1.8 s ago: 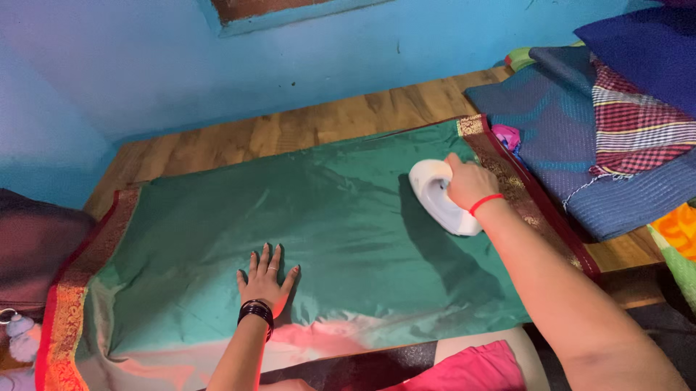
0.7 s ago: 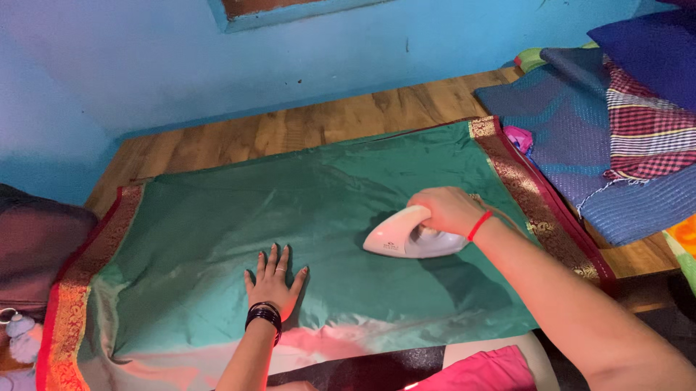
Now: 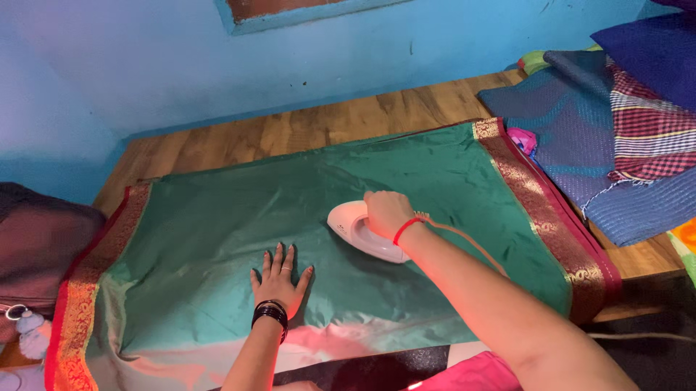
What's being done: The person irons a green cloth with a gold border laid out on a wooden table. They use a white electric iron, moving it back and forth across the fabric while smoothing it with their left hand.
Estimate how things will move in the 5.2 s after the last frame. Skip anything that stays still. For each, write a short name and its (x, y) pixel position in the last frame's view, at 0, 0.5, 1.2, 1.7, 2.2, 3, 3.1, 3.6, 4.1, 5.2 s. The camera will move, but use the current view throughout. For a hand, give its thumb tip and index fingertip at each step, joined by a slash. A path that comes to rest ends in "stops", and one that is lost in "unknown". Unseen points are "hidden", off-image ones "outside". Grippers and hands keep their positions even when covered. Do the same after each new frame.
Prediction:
white electric iron: (368, 230) (366, 221) (391, 239) (358, 233) (393, 225) (412, 223) (411, 222) (409, 208) (409, 208) (435, 241)
left hand: (310, 269)/(289, 245) (312, 270)/(290, 245) (312, 270)/(291, 245) (310, 269)/(290, 244) (312, 269)/(291, 245) (312, 269)/(290, 245) (311, 269)/(290, 244) (311, 269)/(290, 244) (315, 275)/(290, 247) (375, 250)/(353, 217)
right hand: (370, 216)/(374, 206) (367, 203)/(374, 197) (394, 225)/(399, 210) (355, 223)/(352, 200) (399, 206)/(403, 197) (420, 203)/(423, 196) (418, 204)/(422, 194) (416, 191)/(417, 182) (417, 189)/(418, 181) (445, 221)/(441, 203)

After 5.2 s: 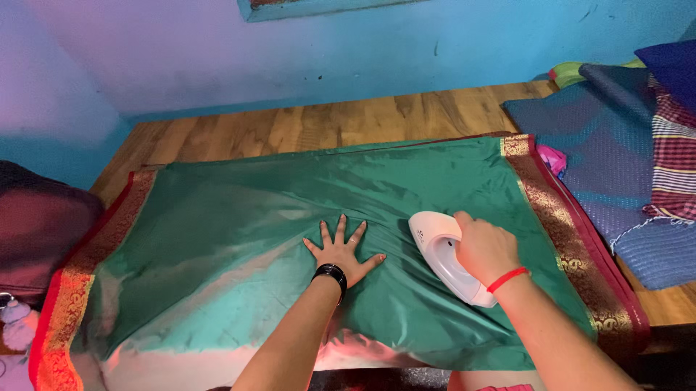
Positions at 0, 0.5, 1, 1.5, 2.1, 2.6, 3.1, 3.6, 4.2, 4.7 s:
white electric iron: (450, 257) (439, 240) (467, 220) (482, 240) (408, 257) (408, 271) (409, 276) (406, 272) (405, 276) (419, 272)
green cloth with red and gold border: (335, 248) (333, 246) (331, 237) (332, 241) (338, 245) (337, 247) (339, 246) (346, 238) stops
left hand: (385, 261)/(363, 223) (383, 251)/(361, 216) (359, 248)/(342, 211) (212, 286)/(184, 269) (282, 313)/(262, 280) (311, 285)/(286, 250) (286, 280)/(267, 255) (159, 355)/(179, 346) (205, 311)/(192, 329) (272, 275)/(239, 275)
right hand: (463, 238)/(460, 217) (454, 219)/(450, 207) (484, 210)/(492, 190) (493, 241)/(512, 211) (418, 251)/(425, 218) (417, 265)/(424, 232) (418, 270)/(425, 239) (417, 267)/(424, 234) (414, 269)/(419, 236) (425, 264)/(433, 234)

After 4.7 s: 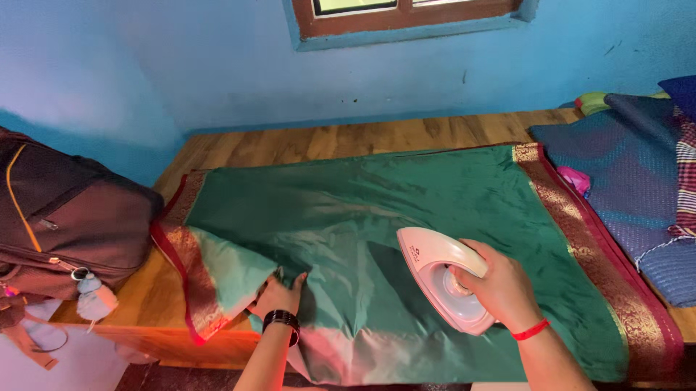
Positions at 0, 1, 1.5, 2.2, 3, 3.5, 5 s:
white electric iron: (446, 277) (469, 276) (466, 277) (470, 270) (548, 260) (561, 267) (498, 234)
green cloth with red and gold border: (376, 252) (373, 245) (368, 244) (363, 233) (361, 230) (360, 225) (345, 224)
left hand: (303, 276)/(273, 274) (217, 338)/(211, 331) (258, 325)/(255, 321) (368, 278)/(371, 276) (390, 294)/(394, 300) (455, 264)/(452, 272) (300, 316)/(314, 283)
right hand: (452, 269)/(461, 243) (477, 269)/(487, 243) (480, 272)/(488, 241) (482, 264)/(491, 234) (562, 256)/(576, 224) (575, 264)/(595, 234) (498, 225)/(500, 195)

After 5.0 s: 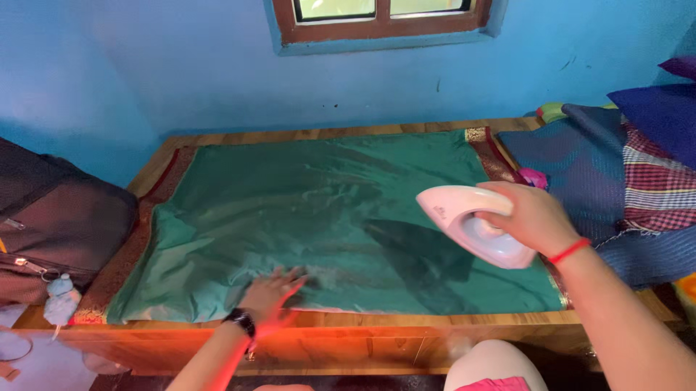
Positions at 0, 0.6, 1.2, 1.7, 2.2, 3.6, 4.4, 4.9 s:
white electric iron: (476, 224) (381, 261) (367, 251) (368, 244) (364, 248) (365, 223) (387, 214) (413, 249)
left hand: (287, 312)/(301, 279) (309, 295)/(297, 266) (288, 260)/(271, 241) (220, 268)/(188, 260) (340, 301)/(323, 265) (336, 331)/(318, 269) stops
right hand: (477, 215)/(478, 187) (380, 259)/(367, 235) (357, 242)/(370, 222) (359, 235)/(371, 218) (362, 241)/(365, 215) (359, 209)/(370, 198) (382, 198)/(392, 186) (407, 231)/(422, 221)

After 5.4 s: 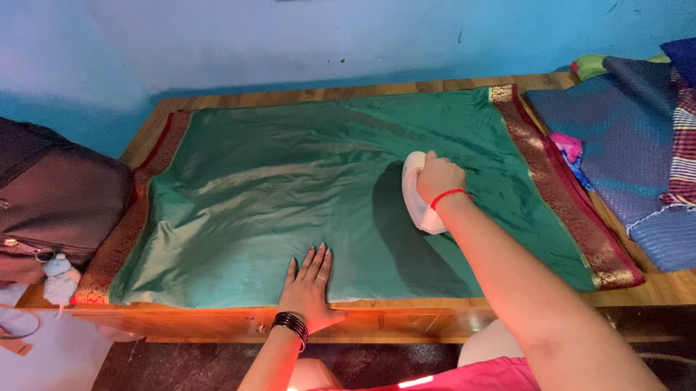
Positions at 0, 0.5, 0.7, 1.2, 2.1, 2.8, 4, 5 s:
white electric iron: (422, 192) (448, 239) (441, 220) (443, 224) (391, 219) (368, 220) (355, 257) (402, 231)
left hand: (343, 315)/(327, 251) (343, 315)/(327, 250) (343, 315)/(327, 250) (342, 314)/(328, 249) (343, 315)/(327, 251) (342, 312)/(325, 251) (343, 313)/(322, 249) (360, 291)/(326, 244)
right hand: (419, 171)/(432, 165) (444, 220)/(460, 203) (440, 199)/(455, 191) (436, 203)/(451, 194) (390, 204)/(396, 186) (358, 198)/(369, 186) (346, 234)/(358, 210) (396, 206)/(406, 197)

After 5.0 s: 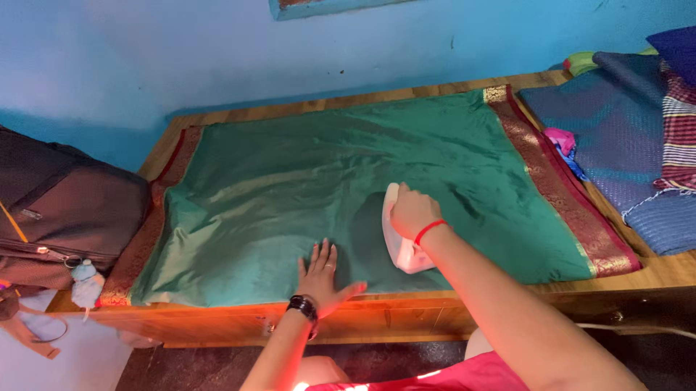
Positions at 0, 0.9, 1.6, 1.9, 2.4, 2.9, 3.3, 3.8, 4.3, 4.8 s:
white electric iron: (402, 228) (450, 217) (485, 204) (498, 225) (527, 211) (548, 236) (541, 205) (563, 230) (542, 192) (546, 214)
left hand: (363, 287)/(330, 244) (384, 256)/(369, 228) (383, 256)/(376, 228) (382, 256)/(377, 228) (382, 256)/(376, 228) (383, 256)/(375, 228) (382, 256)/(375, 229) (382, 257)/(374, 229) (383, 258)/(373, 230) (378, 259)/(369, 235)
right hand: (395, 204)/(405, 195) (445, 198)/(452, 174) (481, 185)/(491, 162) (496, 209)/(503, 183) (524, 193)/(534, 168) (547, 219)/(557, 192) (540, 187)/(550, 163) (563, 215)/(573, 188) (541, 175)/(550, 152) (544, 197)/(551, 170)

